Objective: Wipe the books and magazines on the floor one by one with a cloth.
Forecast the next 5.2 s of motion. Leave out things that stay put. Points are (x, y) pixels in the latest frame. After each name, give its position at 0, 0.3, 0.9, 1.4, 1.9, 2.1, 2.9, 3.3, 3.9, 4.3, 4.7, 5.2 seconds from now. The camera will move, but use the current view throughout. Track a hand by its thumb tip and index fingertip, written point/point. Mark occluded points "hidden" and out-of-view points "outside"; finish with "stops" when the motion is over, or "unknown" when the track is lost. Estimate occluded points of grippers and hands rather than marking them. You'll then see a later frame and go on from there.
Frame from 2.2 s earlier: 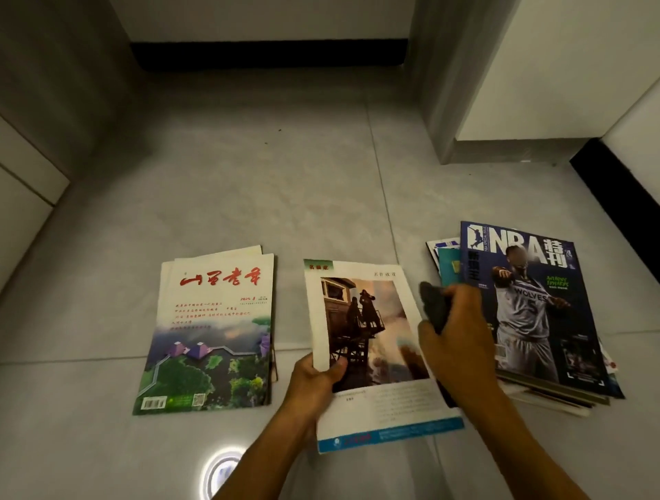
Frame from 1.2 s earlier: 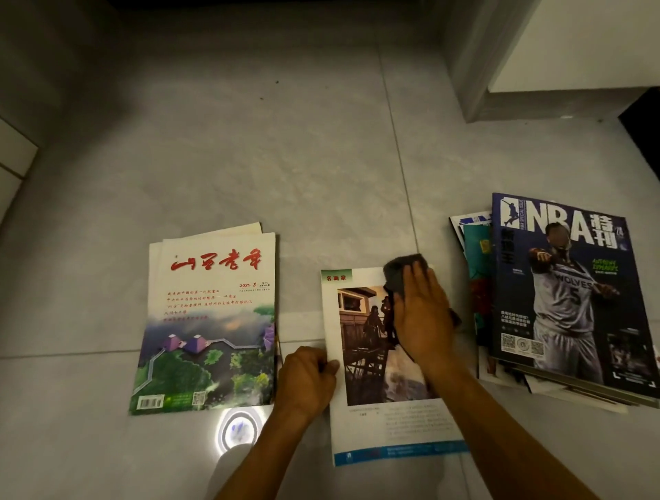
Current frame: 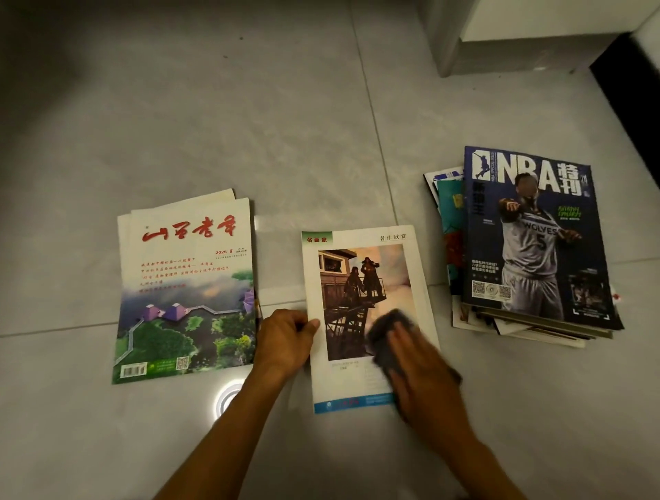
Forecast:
dark grey cloth: (397, 343) (339, 358) (378, 200) (421, 209) (430, 250) (438, 282) (428, 236) (372, 302) (349, 332) (419, 351) (587, 277) (548, 315)
magazine with green landscape cover and painting on the back: (369, 314) (370, 317) (380, 315) (360, 300) (315, 253) (311, 254) (321, 248) (278, 231) (264, 219) (332, 243) (576, 134) (536, 232)
left hand: (316, 316)/(315, 318) (319, 313)/(321, 317) (351, 286)/(362, 283) (324, 278)/(327, 273) (268, 253)/(262, 242) (261, 244)/(257, 237) (268, 241)/(261, 232) (248, 251)/(241, 246) (238, 243)/(233, 239) (297, 252)/(293, 244) (328, 263)/(335, 251) (307, 272)/(314, 264)
right hand: (388, 365)/(395, 330) (318, 401)/(319, 345) (383, 224)/(376, 174) (430, 209)/(413, 178) (423, 241)/(409, 216) (427, 255)/(411, 241) (418, 214)/(405, 175) (363, 261)/(363, 230) (336, 339)/(328, 292) (395, 280)/(396, 260) (575, 205)/(607, 165) (515, 305)/(517, 252)

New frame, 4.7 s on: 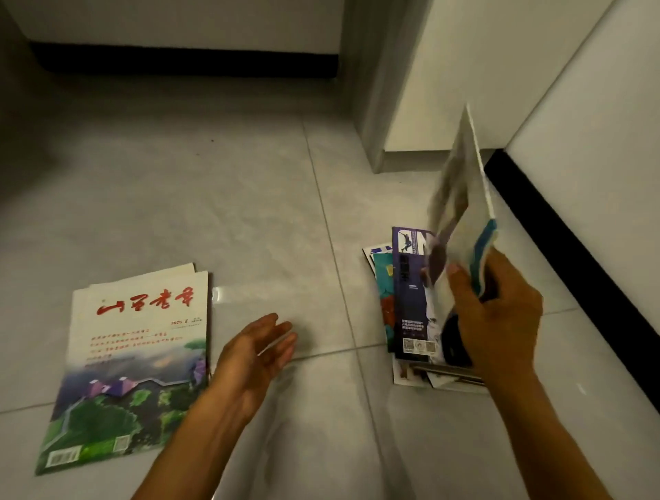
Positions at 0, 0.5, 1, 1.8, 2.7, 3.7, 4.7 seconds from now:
dark grey cloth: (466, 328) (460, 364) (301, 402) (375, 349) (284, 360) (276, 309) (316, 309)
magazine with green landscape cover and painting on the back: (460, 222) (453, 295) (458, 294) stops
magazine with green landscape cover and red title: (134, 366) (134, 366) (135, 362) (183, 335) (298, 359) stops
left hand: (275, 327)/(282, 316) (256, 336)/(263, 329) (142, 382)/(73, 389) (166, 360)/(151, 345) (260, 380)/(260, 377) (262, 376)/(262, 373) (262, 376)/(256, 382)
right hand: (450, 274)/(464, 246) (434, 358)/(432, 312) (287, 386)/(291, 366) (374, 330)/(398, 310) (280, 405)/(281, 369) (267, 329)/(261, 295) (303, 325)/(303, 297)

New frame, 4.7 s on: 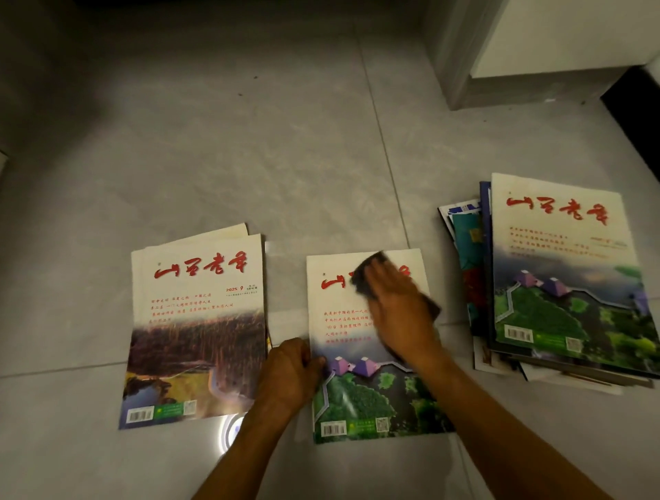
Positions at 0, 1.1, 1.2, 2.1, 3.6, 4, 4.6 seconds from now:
dark grey cloth: (382, 280) (366, 436) (412, 427) (399, 279) (410, 297) (360, 295) (338, 314)
magazine with green landscape cover and red title: (375, 344) (376, 340) (376, 341) (374, 343) (381, 364) (397, 320) (401, 343)
left hand: (324, 353)/(319, 360) (320, 358)/(313, 367) (320, 358)/(312, 365) (318, 357)/(318, 354) (346, 349)/(345, 343) (345, 320)/(359, 336) (331, 330)/(344, 336)
right hand: (367, 298)/(366, 267) (371, 470)/(346, 427) (403, 451)/(381, 408) (386, 278)/(388, 249) (410, 310)/(412, 282) (360, 308)/(352, 277) (349, 332)/(340, 292)

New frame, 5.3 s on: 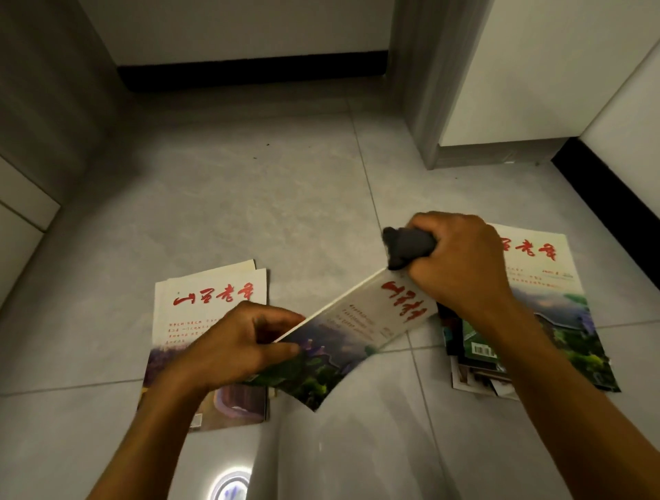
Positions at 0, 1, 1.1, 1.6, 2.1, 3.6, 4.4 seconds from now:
dark grey cloth: (410, 247) (429, 263) (448, 287) (389, 363) (411, 326) (416, 339) (553, 370)
magazine with green landscape cover and red title: (345, 332) (330, 329) (303, 297) (313, 319) (339, 282) (344, 294) (540, 283)
left hand: (308, 339)/(322, 323) (293, 304)/(287, 298) (271, 293)/(261, 289) (273, 310)/(262, 303) (342, 331)/(354, 291) (342, 317)/(357, 289) (371, 352)/(371, 322)
right hand: (392, 255)/(395, 246) (432, 276)/(430, 257) (451, 292)/(442, 278) (360, 334)/(361, 325) (379, 284)/(375, 283) (409, 283)/(392, 296) (557, 333)/(569, 334)

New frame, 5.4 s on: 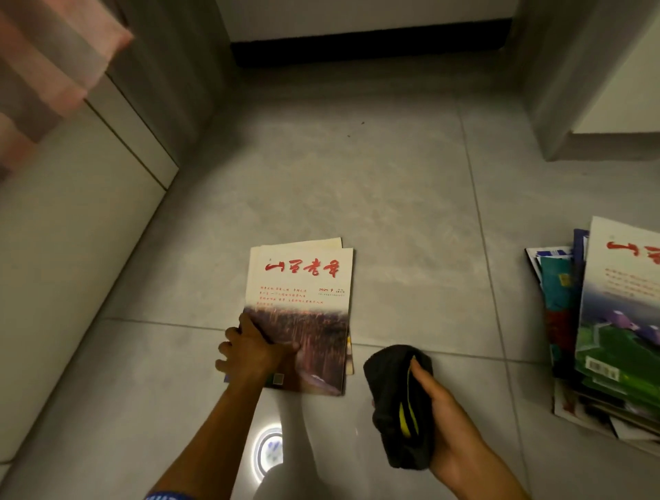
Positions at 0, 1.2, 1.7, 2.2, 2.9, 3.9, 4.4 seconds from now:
dark grey cloth: (400, 405) (518, 339) (440, 367) (467, 307) (396, 333) (400, 324) (415, 422)
magazine with autumn forest cover and red title: (297, 318) (408, 312) (444, 352) (439, 351) (443, 348) (445, 349) (448, 344)
left hand: (298, 341)/(246, 319) (368, 324)/(366, 313) (392, 358)/(388, 351) (390, 362)/(390, 354) (393, 359)/(393, 353) (382, 353)/(387, 354) (393, 363)/(389, 358)
right hand: (404, 363)/(381, 376) (503, 336)/(518, 305) (439, 399)/(439, 374) (436, 337)/(445, 303) (397, 372)/(384, 328) (403, 338)/(402, 306) (403, 452)/(393, 411)

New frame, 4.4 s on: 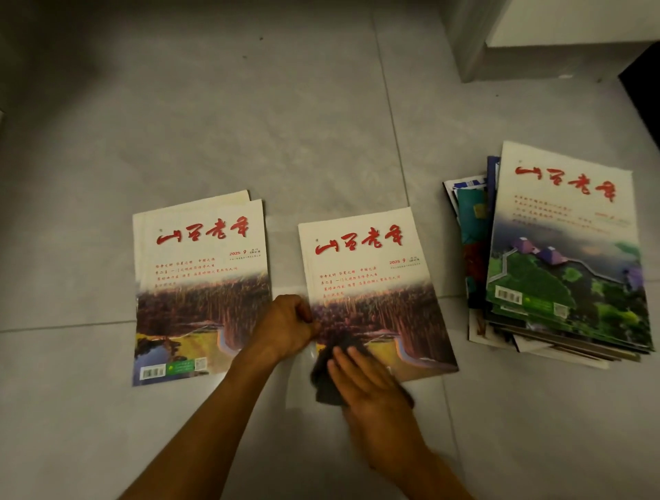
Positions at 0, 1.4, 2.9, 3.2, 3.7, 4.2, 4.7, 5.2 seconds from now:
dark grey cloth: (345, 376) (397, 350) (476, 199) (538, 179) (514, 193) (476, 212) (410, 231) (392, 235)
magazine with autumn forest cover and red title: (372, 294) (390, 305) (380, 294) (350, 275) (388, 258) (337, 254) (368, 265) (357, 279)
left hand: (319, 323)/(313, 319) (354, 324)/(350, 295) (350, 270)/(357, 274) (333, 244)/(337, 235) (306, 256)/(311, 250) (293, 237)/(281, 227) (323, 245)/(338, 227) (311, 259)/(321, 254)
right hand: (335, 409)/(323, 371) (361, 379)/(379, 328) (462, 209)/(462, 172) (503, 193)/(513, 135) (495, 190)/(503, 192) (478, 220)/(478, 200) (406, 240)/(408, 192) (403, 236)/(401, 205)

